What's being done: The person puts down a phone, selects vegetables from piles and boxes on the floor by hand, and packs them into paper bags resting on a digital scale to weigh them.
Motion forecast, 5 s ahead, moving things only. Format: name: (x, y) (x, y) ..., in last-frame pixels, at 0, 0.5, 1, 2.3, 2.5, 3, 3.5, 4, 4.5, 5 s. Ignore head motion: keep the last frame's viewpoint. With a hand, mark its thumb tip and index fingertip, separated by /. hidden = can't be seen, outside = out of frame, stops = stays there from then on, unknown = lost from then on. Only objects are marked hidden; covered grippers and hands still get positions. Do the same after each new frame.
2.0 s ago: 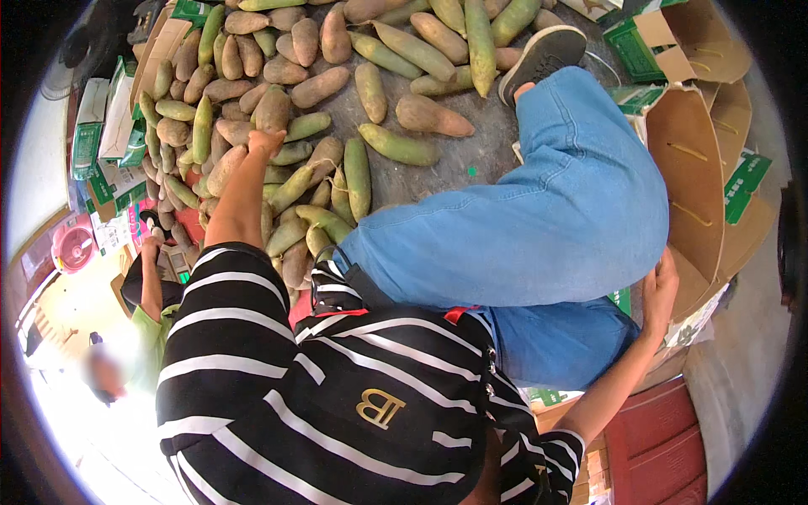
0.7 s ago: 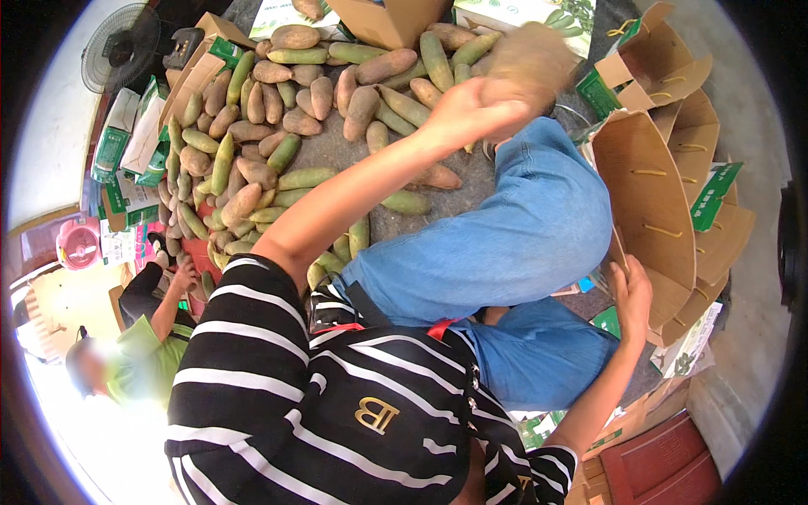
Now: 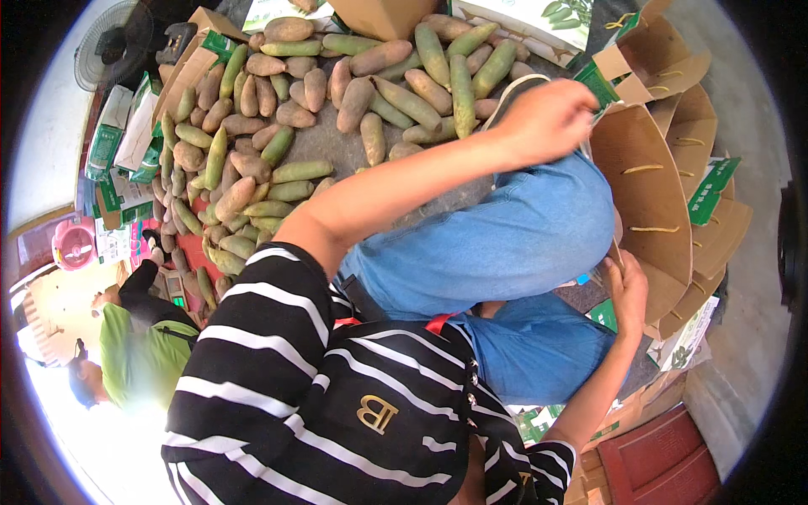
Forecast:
long green radish: hidden hidden hidden (629, 108) (596, 218) (596, 218) (596, 218) (596, 218) hidden hidden
tapered reddish-brown radish: (407, 151) (407, 151) (407, 151) hidden hidden hidden hidden (477, 38) (614, 200) (614, 200)
left hand: (586, 122)/(587, 109) (362, 158)/(355, 149) (353, 196)/(351, 186) (618, 23)/(629, 49) (521, 68)/(521, 70) (379, 156)/(370, 152) (401, 160)/(391, 157) (474, 54)/(468, 37) (536, 99)/(529, 70) (328, 185)/(322, 170)
right hand: (608, 262)/(611, 254) (613, 260)/(618, 253) (614, 258)/(619, 252) (606, 254)/(612, 247) (604, 249)/(611, 244) (596, 251)/(604, 248) (601, 252)/(608, 247) (597, 250)/(606, 246) (604, 258)/(608, 254) (607, 258)/(613, 255)

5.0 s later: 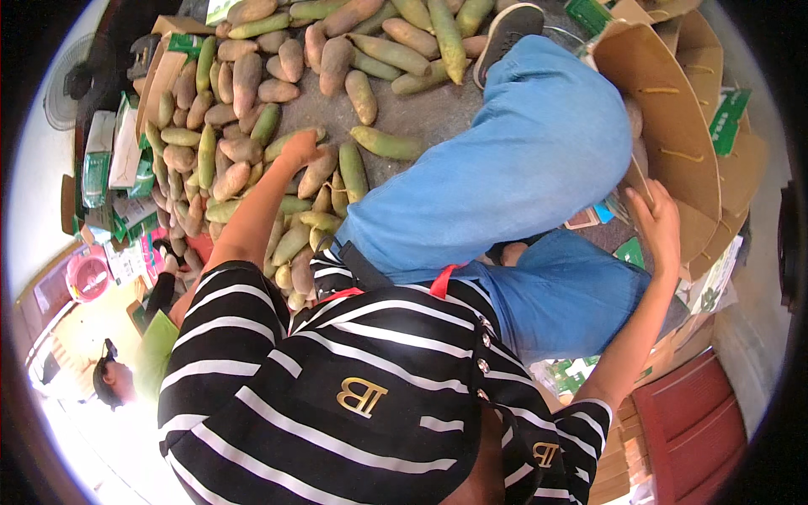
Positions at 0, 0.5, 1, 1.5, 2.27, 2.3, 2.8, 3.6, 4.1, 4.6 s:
tan-brown radish: (317, 173) (330, 164) (339, 64) (658, 77) (596, 106) stops
curved green radish: (385, 143) (385, 143) (385, 143) (385, 143) (399, 146) (402, 143) outside (658, 170) stops
left hand: (323, 153)/(314, 139) (335, 174)/(325, 141) (355, 83)/(323, 53) (624, 28)/outside (393, 157)/(401, 136) (391, 157)/(399, 135) outside (638, 169)/(646, 142) (639, 160)/(643, 136) (642, 162)/(646, 137)
right hand: (631, 193)/(637, 189) (636, 195)/(642, 191) (632, 193)/(639, 192) (630, 191)/(635, 187) (627, 194)/(633, 190) (627, 195)/(633, 191) (623, 191)/(630, 186) (630, 183)/(636, 184) (657, 177)/(650, 184) (653, 178)/(646, 185)

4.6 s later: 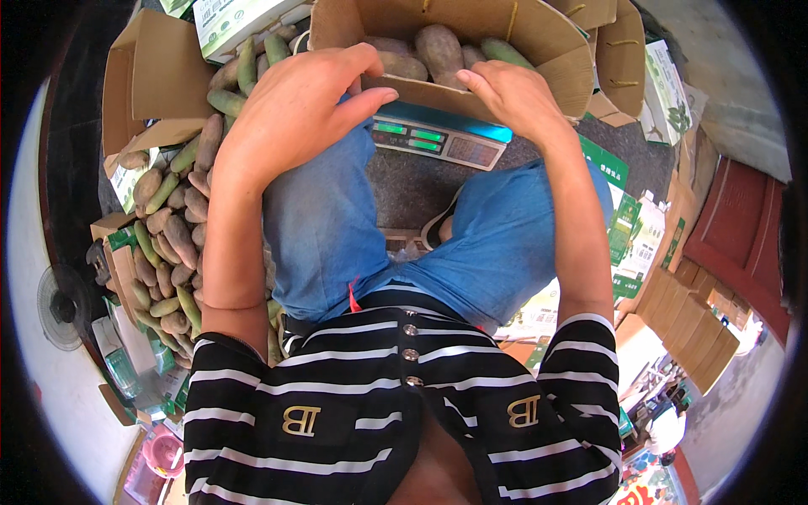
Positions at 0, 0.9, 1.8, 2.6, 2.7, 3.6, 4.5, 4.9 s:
cardboard bag with yellow handles: hidden hidden hidden hidden hidden (610, 409) (585, 295) (656, 185)
left hand: (381, 94)/(370, 72) (386, 95)/(372, 74) (376, 94)/(369, 70) (371, 100)/(363, 70) (362, 100)/(359, 70) (464, 109)/(465, 77) (421, 123)/(419, 93) (421, 125)/(417, 97)
right hand: (464, 77)/(479, 85) (465, 77)/(482, 84) (467, 73)/(480, 81) (465, 73)/(476, 81) (466, 72)/(486, 81) (465, 69)/(478, 71) (572, 310)/(582, 311) (657, 188)/(665, 191)

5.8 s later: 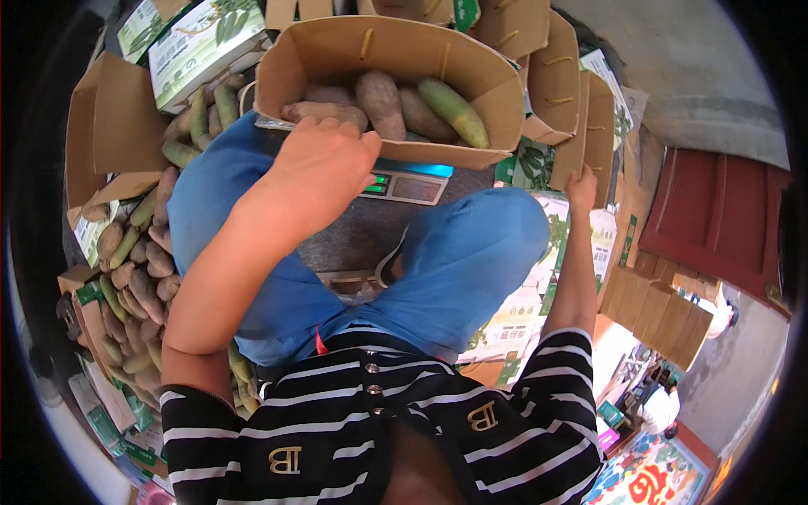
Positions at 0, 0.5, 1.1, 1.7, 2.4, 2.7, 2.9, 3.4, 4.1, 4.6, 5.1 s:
cardboard bag with yellow handles: (389, 92) (389, 92) (389, 92) (389, 92) (389, 92) (388, 91) (386, 86) (421, 104) (517, 310) (524, 351) (532, 350)
left hand: (362, 179)/(358, 155) (371, 179)/(365, 155) (347, 139)/(339, 121) (342, 135)/(334, 114) (362, 155)/(360, 131) (358, 141)/(364, 136) (356, 140)/(363, 136) (389, 143)/(392, 135) (503, 283)/(509, 270) (398, 153)/(402, 140) (373, 165)/(372, 147)
right hand: (576, 171)/(586, 164) (474, 143)/(475, 118) (421, 153)/(422, 138) (424, 118)/(429, 107) (435, 96)/(439, 89) (448, 50)/(449, 33) (433, 43)/(437, 24) (475, 78)/(481, 72) (537, 349)/(536, 353) (538, 386)/(535, 389) (569, 194)/(584, 188)

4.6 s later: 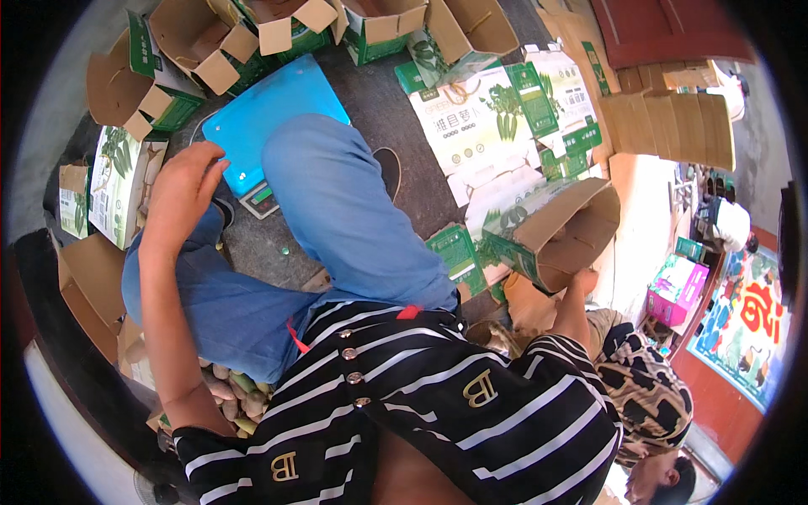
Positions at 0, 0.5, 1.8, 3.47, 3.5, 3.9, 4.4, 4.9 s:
cardboard bag with yellow handles: (465, 35) (465, 35) (405, 80) (200, 140) (200, 140) (191, 149) stops
left hand: (221, 166)/(218, 155) (230, 182)/(218, 173) (243, 196)/(230, 189) (269, 197)/(274, 174) (270, 197)/(274, 174) (264, 197)/(268, 184) (269, 195)/(273, 182) (273, 190)/(276, 179)
right hand: (586, 263)/(586, 267) (466, 56)/(477, 40) (472, 119)/(474, 112) (218, 488)/(200, 482) (215, 478)/(193, 469) (141, 110)/(176, 135) (170, 105)/(189, 131) (172, 101)/(189, 124)

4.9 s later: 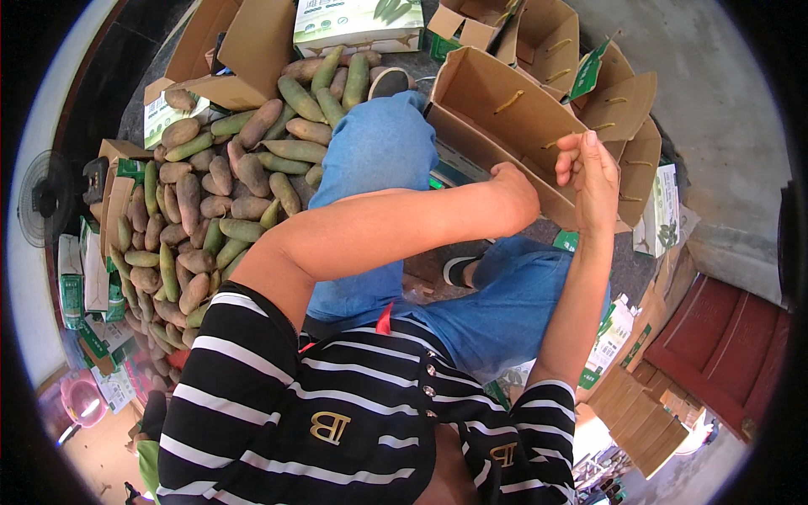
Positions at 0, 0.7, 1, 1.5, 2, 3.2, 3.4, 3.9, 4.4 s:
left hand: (499, 220)/(503, 215) (499, 226)/(511, 214) (504, 229)/(515, 217) (502, 225)/(509, 213) (500, 227)/(506, 216) (525, 225)/(525, 211) (491, 80)/(484, 65) (247, 220)/(246, 210) (256, 240)/(261, 225)

